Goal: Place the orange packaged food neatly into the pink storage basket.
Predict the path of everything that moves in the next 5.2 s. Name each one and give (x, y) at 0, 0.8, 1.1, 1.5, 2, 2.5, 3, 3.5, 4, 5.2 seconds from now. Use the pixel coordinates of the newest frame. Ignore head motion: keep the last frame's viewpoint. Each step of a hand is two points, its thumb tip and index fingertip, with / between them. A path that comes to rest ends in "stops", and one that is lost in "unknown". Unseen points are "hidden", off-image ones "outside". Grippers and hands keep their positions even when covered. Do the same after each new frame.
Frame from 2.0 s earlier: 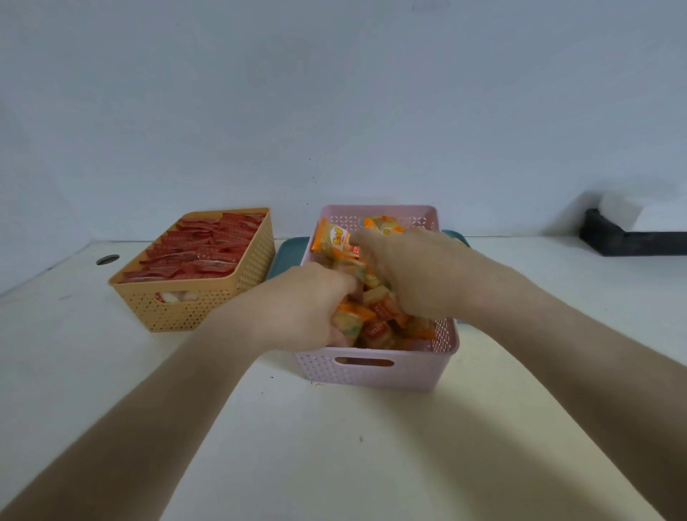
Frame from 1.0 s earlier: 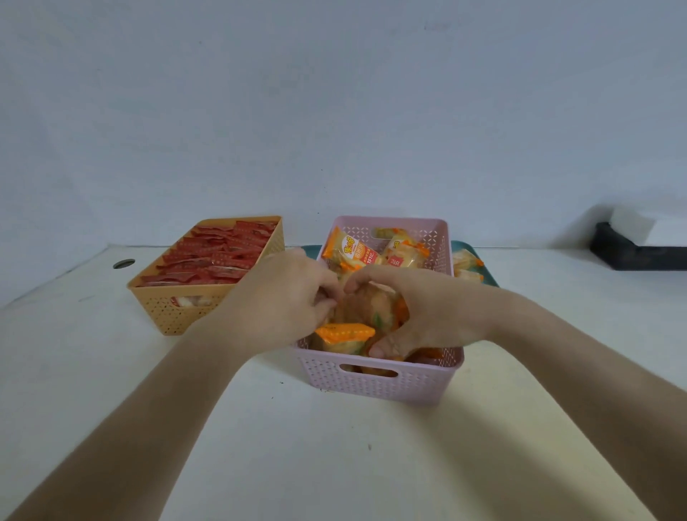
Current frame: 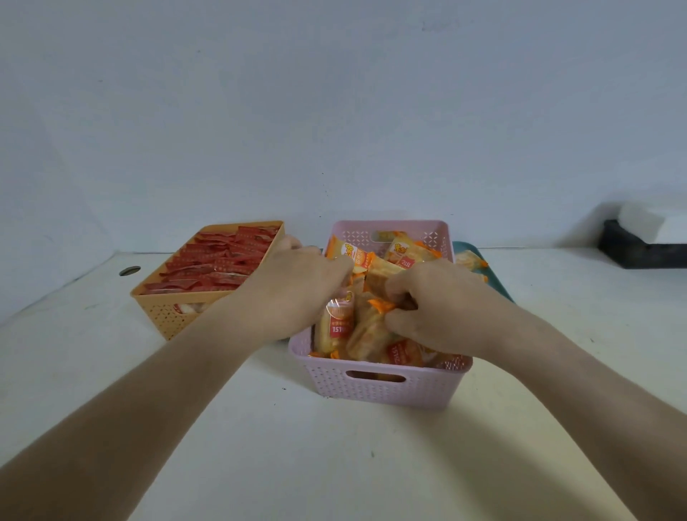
orange snack packet: (335, 320) (337, 334) hidden hidden hidden hidden (329, 361) stops
orange snack packet: (368, 333) (367, 343) (364, 341) (367, 340) (380, 347) (386, 355) stops
orange snack packet: hidden hidden hidden (413, 297) (396, 297) (430, 321) (450, 362) stops
orange snack packet: hidden hidden hidden hidden hidden hidden (365, 327) (368, 317) (329, 319) (349, 335)
orange snack packet: hidden hidden hidden hidden hidden hidden (395, 292) (416, 286) (396, 313) (414, 310)
left hand: (348, 284)/(342, 283) (383, 348)/(374, 344) (376, 336)/(368, 333) (371, 328)/(368, 315) (383, 339)/(381, 327) (401, 351)/(380, 377) (356, 295)/(342, 298) (360, 333)/(366, 290) (331, 308)/(363, 304) (383, 348)/(376, 328)
right hand: (386, 309)/(415, 315) (388, 353)/(394, 334) (430, 365)/(399, 335) (435, 321)/(402, 290) (405, 351)/(383, 313) (409, 363)/(400, 321) (404, 322)/(373, 263) (420, 275)/(420, 253) (394, 293)/(392, 287) (409, 299)/(416, 297)

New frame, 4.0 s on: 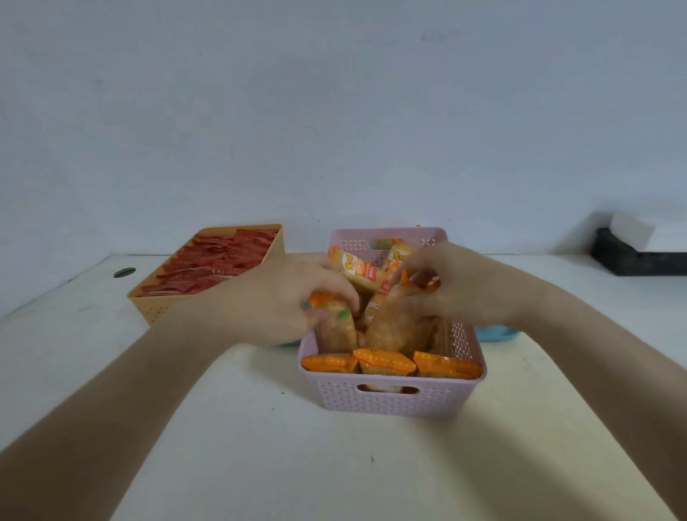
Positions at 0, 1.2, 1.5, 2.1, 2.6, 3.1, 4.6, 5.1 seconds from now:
orange snack packet: (334, 322) (342, 344) stops
orange snack packet: hidden hidden (385, 320) (388, 339) (385, 338) (400, 347) (387, 347) (387, 347)
orange snack packet: (397, 317) (415, 315) (429, 316) (432, 335) (436, 341) (455, 355) (444, 349) (444, 349)
orange snack packet: hidden hidden hidden hidden hidden hidden (373, 291) (384, 319)
left hand: (332, 312)/(364, 308) (382, 352)/(374, 332) (381, 318)/(379, 292) (403, 359)/(398, 333) (408, 349)/(402, 339) (429, 355)/(423, 344) (390, 319)/(382, 303) (404, 335)/(395, 331)
right hand: (395, 298)/(392, 291) (409, 303)/(417, 302) (409, 303)/(430, 308) (417, 352)/(401, 333) (427, 356)/(406, 325) (430, 329)/(419, 323) (403, 323)/(380, 323) (406, 326)/(398, 316)

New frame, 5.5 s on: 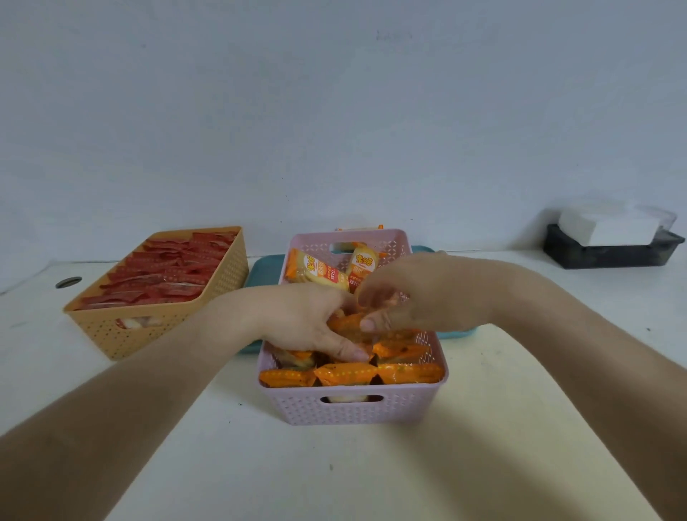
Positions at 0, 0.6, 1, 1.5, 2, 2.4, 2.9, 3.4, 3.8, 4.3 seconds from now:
orange snack packet: (350, 325) (354, 333) (344, 332) (345, 336) stops
orange snack packet: (384, 321) (391, 333) stops
orange snack packet: hidden (319, 310) (311, 315) (301, 322) (295, 330) (291, 336) stops
orange snack packet: (318, 272) (318, 272) (318, 272) (318, 272) (318, 272) (318, 282) (303, 288) (303, 309) hidden hidden
orange snack packet: hidden hidden hidden hidden hidden (355, 288) (350, 297) (344, 301) (337, 310) (344, 316)
left hand: (376, 358)/(373, 318) (328, 288)/(336, 291) (333, 313)/(343, 297) (317, 331)/(316, 326) (329, 336)/(321, 331) (318, 261)/(321, 241) (293, 284)/(322, 276) (314, 319)/(330, 291) (353, 323)/(345, 317) (349, 312)/(371, 313)
right hand: (353, 323)/(353, 310) (336, 302)/(358, 318) (327, 354)/(317, 332) (318, 327)/(345, 334) (321, 328)/(319, 316) (360, 274)/(355, 265) (361, 285)/(345, 271) (340, 306)/(324, 289) (350, 294)/(338, 278) (384, 309)/(376, 288)

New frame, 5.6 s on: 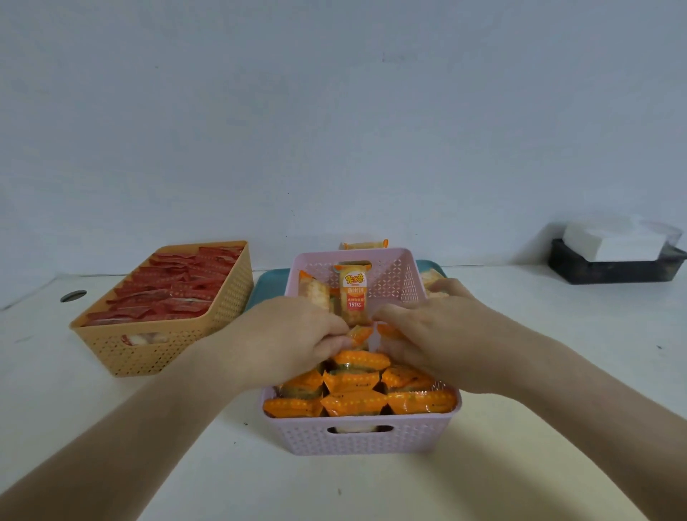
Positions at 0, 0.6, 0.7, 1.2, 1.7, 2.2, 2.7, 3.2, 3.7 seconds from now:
orange snack packet: (315, 292) (318, 307) (322, 308) (316, 306) (327, 317) (323, 322) (318, 327) stops
orange snack packet: (353, 291) (350, 293) (352, 298) (349, 305) (364, 321) (364, 321) (364, 321) (356, 325) (354, 326)
orange snack packet: hidden hidden hidden hidden hidden hidden hidden (309, 303) (320, 319)
left hand: (356, 335)/(338, 351) (327, 321)/(316, 288) (327, 326)/(316, 290) (316, 306)/(337, 290) (361, 322)/(356, 326) (362, 322)/(359, 325) (335, 280)/(332, 288) (313, 294)/(323, 291) (331, 304)/(345, 300)
right hand: (368, 335)/(374, 321) (345, 288)/(342, 260) (350, 296)/(347, 270) (344, 312)/(341, 286) (345, 292)/(333, 285) (328, 308)/(320, 299) (324, 287)/(324, 294) (351, 330)/(356, 319) (340, 314)/(351, 324)

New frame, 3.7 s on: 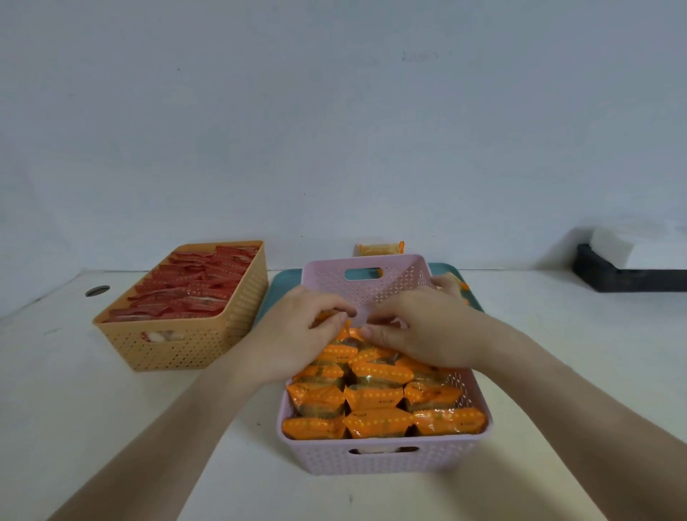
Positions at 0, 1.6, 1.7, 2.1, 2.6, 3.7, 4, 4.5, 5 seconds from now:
orange snack packet: (370, 335) (393, 348) stops
bunch of orange snack packets: hidden hidden (364, 275) (343, 235) (350, 203) (363, 283) (374, 313) (389, 306) (392, 315)
bunch of orange snack packets: hidden hidden (403, 272) (428, 234) (429, 187) (402, 284) (408, 302) (417, 319) (418, 272)

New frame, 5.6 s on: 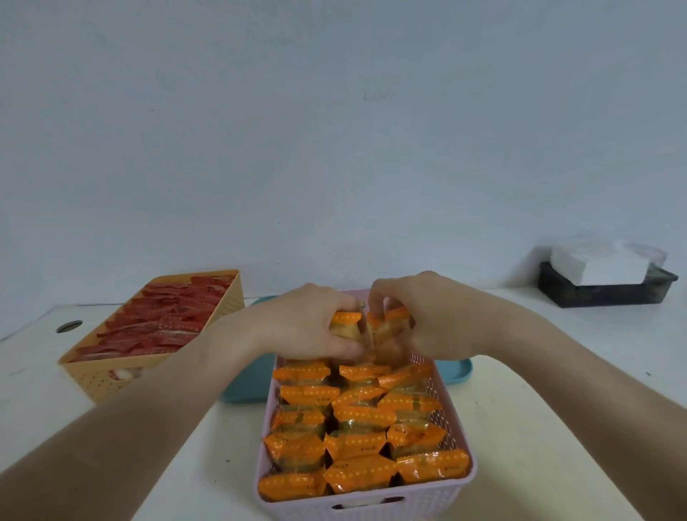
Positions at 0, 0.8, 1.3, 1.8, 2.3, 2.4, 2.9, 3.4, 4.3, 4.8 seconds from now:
bunch of orange snack packets: (348, 328) (352, 343) (359, 345) (359, 345) (347, 342) (348, 342) (356, 342) (344, 341) (349, 336) (344, 346)
bunch of orange snack packets: (391, 331) (398, 359) stops
left hand: (368, 350)/(368, 327) (368, 362)/(375, 338) (348, 297)/(346, 308) (356, 342)/(360, 333) (357, 330)/(351, 328) (347, 327)/(345, 330) (356, 322)/(362, 317) (342, 336)/(351, 327) (331, 311)/(318, 318) (360, 356)/(352, 348)
right hand: (396, 333)/(368, 315) (371, 305)/(374, 301) (368, 342)/(339, 313) (373, 336)/(357, 313) (342, 337)/(342, 337) (343, 332)/(345, 338) (355, 335)/(357, 340) (339, 340)/(338, 331) (339, 337)/(328, 311) (368, 293)/(351, 293)

